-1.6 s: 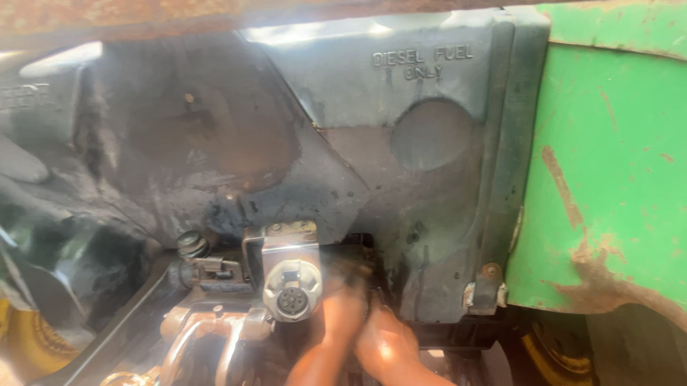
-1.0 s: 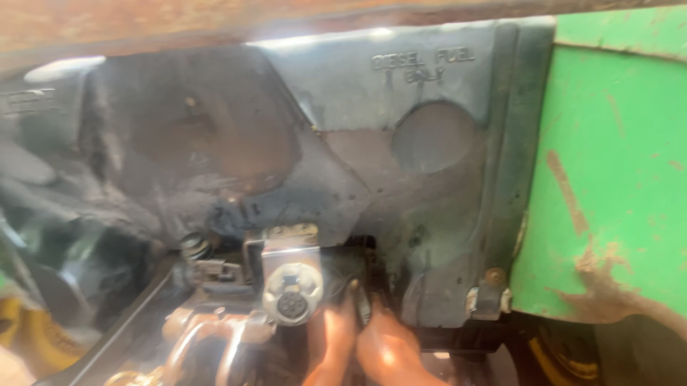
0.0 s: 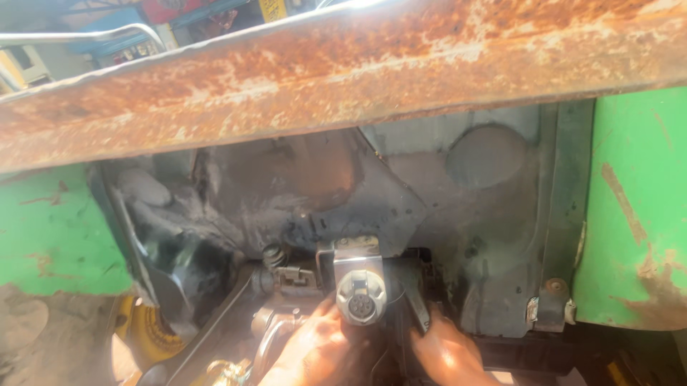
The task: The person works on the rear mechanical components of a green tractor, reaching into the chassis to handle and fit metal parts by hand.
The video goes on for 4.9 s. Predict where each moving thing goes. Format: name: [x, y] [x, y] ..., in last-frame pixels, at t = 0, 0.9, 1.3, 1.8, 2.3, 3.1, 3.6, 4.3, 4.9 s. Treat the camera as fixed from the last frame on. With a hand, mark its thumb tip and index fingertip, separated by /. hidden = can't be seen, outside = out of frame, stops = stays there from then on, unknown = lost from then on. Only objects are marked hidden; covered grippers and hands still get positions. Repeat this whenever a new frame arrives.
left hand: [357, 339]/[354, 316] [339, 345]/[341, 309] [338, 324]/[346, 285] [349, 333]/[365, 293] [353, 322]/[360, 289] [347, 305]/[350, 282] [341, 289]/[344, 278] [341, 309]/[357, 270] [376, 305]/[369, 276]
right hand: [413, 325]/[439, 297] [380, 335]/[394, 309] [379, 308]/[387, 298] [407, 296]/[424, 282] [413, 273]/[408, 254] [410, 270]/[408, 257] [400, 266]/[406, 259] [391, 276]/[400, 252] [391, 279]/[384, 260]

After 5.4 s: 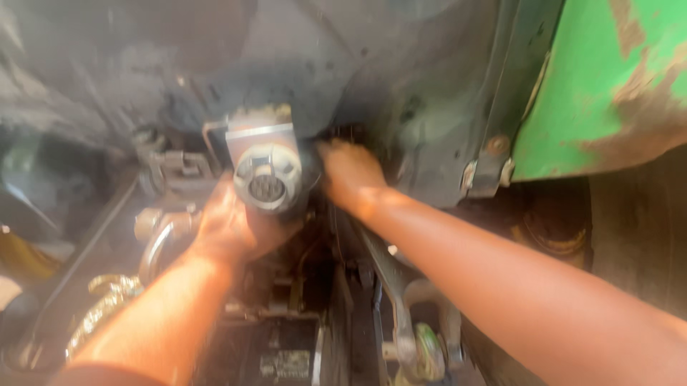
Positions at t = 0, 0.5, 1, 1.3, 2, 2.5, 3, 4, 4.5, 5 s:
left hand: [296, 217]/[284, 180] [303, 217]/[292, 185] [305, 213]/[289, 182] [302, 219]/[286, 191] [301, 215]/[291, 189] [300, 223]/[290, 196] [299, 231]/[293, 197] [297, 230]/[285, 206] [301, 220]/[291, 200] [253, 174]/[288, 163]
right hand: [328, 179]/[318, 153] [322, 166]/[319, 148] [325, 165]/[325, 152] [325, 171]/[320, 153] [330, 187]/[314, 159] [326, 166]/[332, 158] [322, 169]/[328, 157] [317, 156]/[322, 143] [322, 168]/[323, 157] [323, 166]/[321, 154]

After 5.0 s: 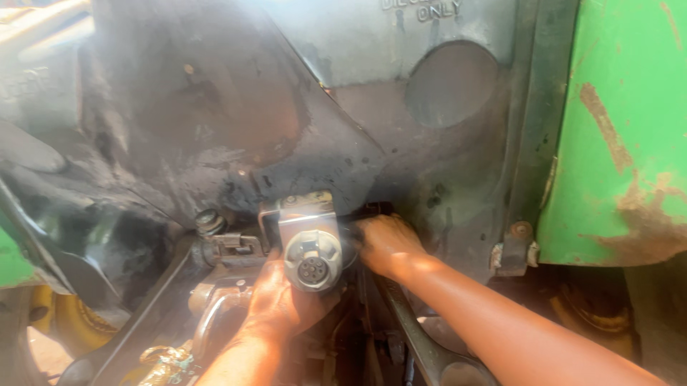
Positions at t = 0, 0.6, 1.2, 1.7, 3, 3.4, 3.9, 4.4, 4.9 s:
left hand: [290, 245]/[319, 234] [291, 245]/[321, 238] [282, 238]/[315, 227] [285, 235]/[311, 223] [284, 241]/[322, 228] [282, 246]/[321, 234] [333, 287]/[319, 257] [336, 285]/[320, 264] [293, 231]/[327, 233]
right hand: [350, 238]/[348, 226] [346, 235]/[349, 223] [350, 228]/[353, 216] [353, 225]/[356, 213] [364, 248]/[352, 230] [361, 245]/[347, 231] [356, 242]/[346, 232] [364, 243]/[355, 235] [364, 242]/[351, 230]

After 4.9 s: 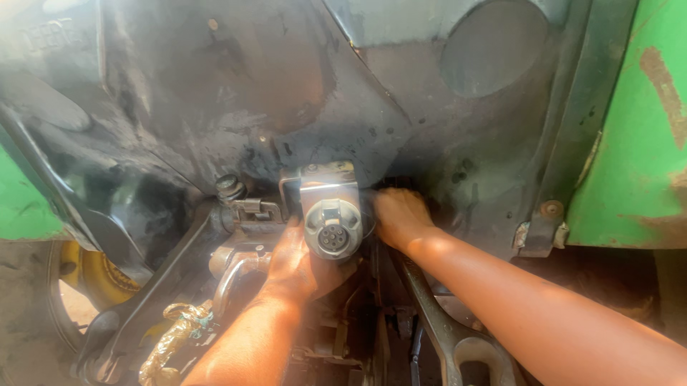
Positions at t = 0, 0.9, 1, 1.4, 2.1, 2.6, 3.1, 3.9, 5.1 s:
small metal pin: hidden hidden hidden [385, 262] hidden hidden [372, 274] [368, 264] [370, 268]
left hand: [309, 200]/[344, 205] [314, 194]/[347, 190] [352, 223]/[358, 211] [336, 244]/[338, 220] [376, 295]/[370, 265] [364, 293]/[365, 271] [361, 284]/[361, 261] [354, 287]/[357, 259] [361, 277]/[364, 262]
right hand: [380, 216]/[367, 204] [425, 270]/[426, 278] [415, 272]/[415, 279] [387, 264]/[383, 266] [380, 281]/[374, 275] [377, 275]/[370, 273] [377, 277]/[375, 274] [371, 269]/[374, 266] [378, 272]/[374, 259]

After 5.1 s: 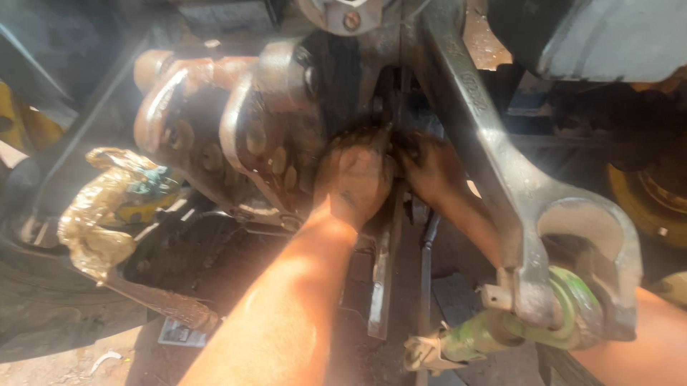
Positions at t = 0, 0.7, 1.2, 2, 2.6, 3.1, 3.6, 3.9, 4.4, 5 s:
left hand: [379, 150]/[385, 127] [383, 151]/[386, 129] [379, 154]/[383, 130] [381, 158]/[383, 108] [377, 153]/[378, 101] [379, 150]/[379, 104] [379, 155]/[380, 104] [383, 155]/[383, 106] [383, 155]/[383, 107] [384, 161]/[387, 114]
right hand: [402, 153]/[396, 136] [394, 158]/[390, 143] [394, 157]/[386, 145] [400, 153]/[390, 140] [392, 138]/[385, 129] [391, 150]/[385, 137] [392, 142]/[387, 130] [394, 147]/[389, 138] [400, 150]/[395, 145] [406, 139]/[397, 133]

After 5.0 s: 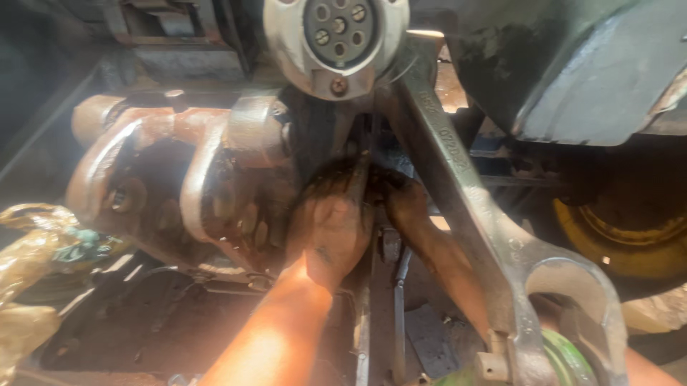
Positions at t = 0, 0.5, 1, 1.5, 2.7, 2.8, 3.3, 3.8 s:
left hand: [361, 205]/[364, 158] [366, 202]/[364, 155] [358, 198]/[361, 156] [352, 197]/[356, 160] [356, 204]/[358, 174] [357, 201]/[357, 173] [358, 199]/[360, 167] [350, 213]/[345, 190]
right hand: [378, 177]/[368, 170] [377, 185]/[370, 180] [373, 179]/[368, 170] [365, 181]/[359, 166] [361, 186]/[357, 173] [365, 184]/[358, 173] [364, 199]/[359, 185] [368, 226]/[357, 208]

